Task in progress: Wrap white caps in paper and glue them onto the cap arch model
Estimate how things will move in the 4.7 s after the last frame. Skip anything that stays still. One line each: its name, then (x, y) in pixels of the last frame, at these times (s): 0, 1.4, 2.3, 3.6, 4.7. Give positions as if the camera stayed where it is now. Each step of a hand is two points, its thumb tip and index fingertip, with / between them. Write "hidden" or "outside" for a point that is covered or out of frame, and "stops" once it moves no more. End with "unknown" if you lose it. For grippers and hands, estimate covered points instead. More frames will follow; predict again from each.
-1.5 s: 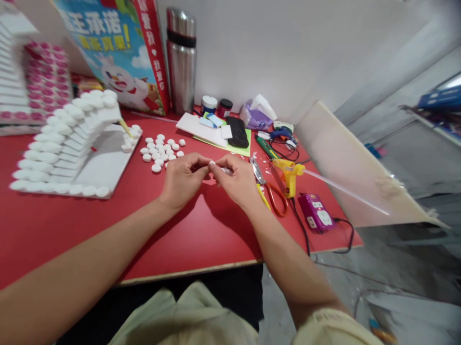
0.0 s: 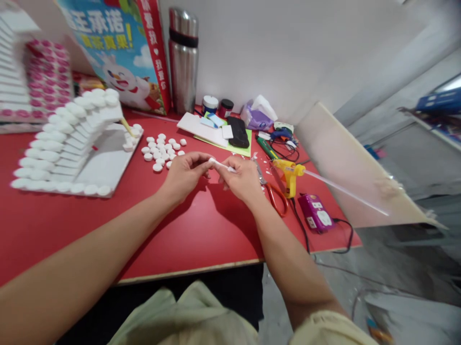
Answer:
left hand: (217, 163)/(214, 161) (220, 169)/(218, 167) (219, 166)/(214, 164) (217, 166)/(215, 163) (215, 168)/(210, 170)
right hand: (212, 162)/(220, 177) (215, 162)/(208, 162) (211, 165)/(215, 169) (216, 166)/(214, 173) (216, 169)/(214, 178)

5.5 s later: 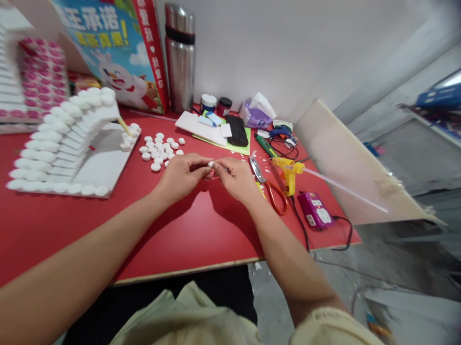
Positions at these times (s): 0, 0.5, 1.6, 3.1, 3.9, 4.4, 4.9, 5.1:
right hand: (212, 164)/(212, 176) (221, 155)/(209, 164) (213, 167)/(214, 168) (214, 167)/(215, 173) (214, 164)/(215, 169) (213, 168)/(214, 174) (214, 165)/(215, 170) (214, 164)/(215, 168)

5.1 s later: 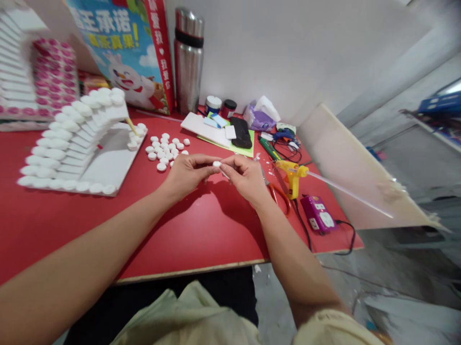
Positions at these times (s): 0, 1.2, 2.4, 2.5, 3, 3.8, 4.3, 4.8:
left hand: (221, 168)/(222, 163) (222, 168)/(223, 166) (222, 165)/(215, 162) (221, 166)/(214, 163) (213, 169)/(212, 168) (219, 169)/(223, 164) stops
right hand: (220, 165)/(220, 169) (220, 165)/(219, 173) (219, 167)/(213, 169) (219, 168)/(212, 171) (212, 169)/(212, 172) (217, 164)/(214, 169) (229, 151)/(219, 164) (221, 162)/(218, 167)

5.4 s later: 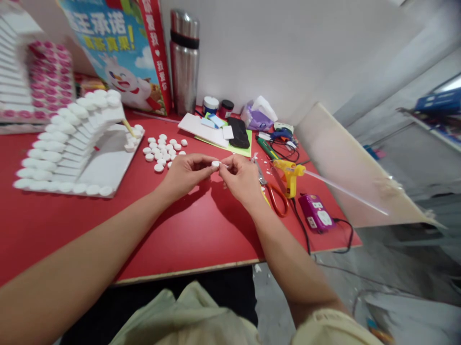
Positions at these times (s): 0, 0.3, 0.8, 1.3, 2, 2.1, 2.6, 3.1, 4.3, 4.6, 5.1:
white cap wrapped in paper: (216, 164) (213, 166) (210, 162) (205, 161) (212, 163) (211, 164) (215, 165) stops
yellow hot glue gun: (290, 171) (290, 171) (290, 171) (290, 171) (290, 170) (288, 170) (306, 161) (253, 178) (253, 179) (256, 178) (252, 182)
left hand: (221, 168)/(220, 166) (220, 170)/(217, 166) (218, 165)/(214, 163) (207, 163)/(208, 163) (213, 169)/(210, 163) (213, 169)/(210, 162) (216, 168)/(211, 164) (219, 169)/(212, 166) stops
right hand: (219, 165)/(221, 170) (218, 169)/(218, 173) (213, 169)/(214, 168) (242, 151)/(241, 153) (284, 182)/(290, 181) (281, 179)/(287, 181) (289, 167)/(286, 171) (245, 185)/(241, 199) (244, 186)/(256, 209) (247, 186)/(256, 208) (243, 190)/(254, 210)

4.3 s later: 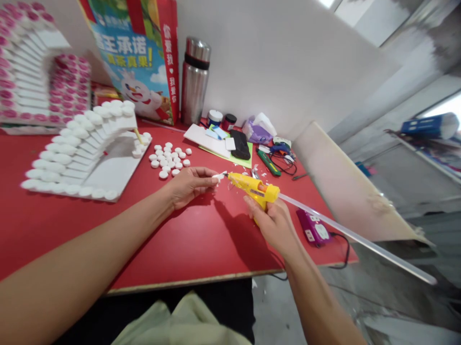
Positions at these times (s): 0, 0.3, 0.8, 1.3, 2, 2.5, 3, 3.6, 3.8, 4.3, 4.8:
yellow hot glue gun: (256, 191) (259, 189) (255, 193) (263, 189) (289, 184) stops
right hand: (246, 196)/(257, 219) (249, 197)/(256, 219) (245, 200)/(255, 221) (253, 195)/(257, 215) (280, 188)/(283, 193) (283, 199)/(289, 193) (258, 184)/(253, 178) (225, 176)/(223, 176) (223, 176)/(222, 177) (222, 176)/(221, 178) (223, 177)/(218, 175)

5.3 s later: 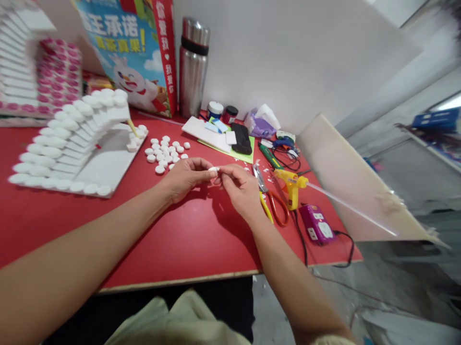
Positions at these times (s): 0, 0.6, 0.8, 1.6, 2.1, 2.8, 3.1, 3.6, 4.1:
left hand: (222, 174)/(211, 171) (221, 176)/(209, 171) (220, 177)/(208, 171) (220, 174)/(207, 166) (218, 169)/(213, 166) (223, 176)/(223, 167) (222, 175)/(221, 167) (221, 175)/(226, 164) (218, 168)/(211, 169)
right hand: (223, 175)/(214, 173) (223, 178)/(211, 169) (223, 179)/(210, 168) (224, 178)/(212, 170) (236, 165)/(238, 171) (223, 169)/(227, 173) (218, 172)/(226, 174) (237, 162)/(240, 171) (256, 185)/(259, 177)

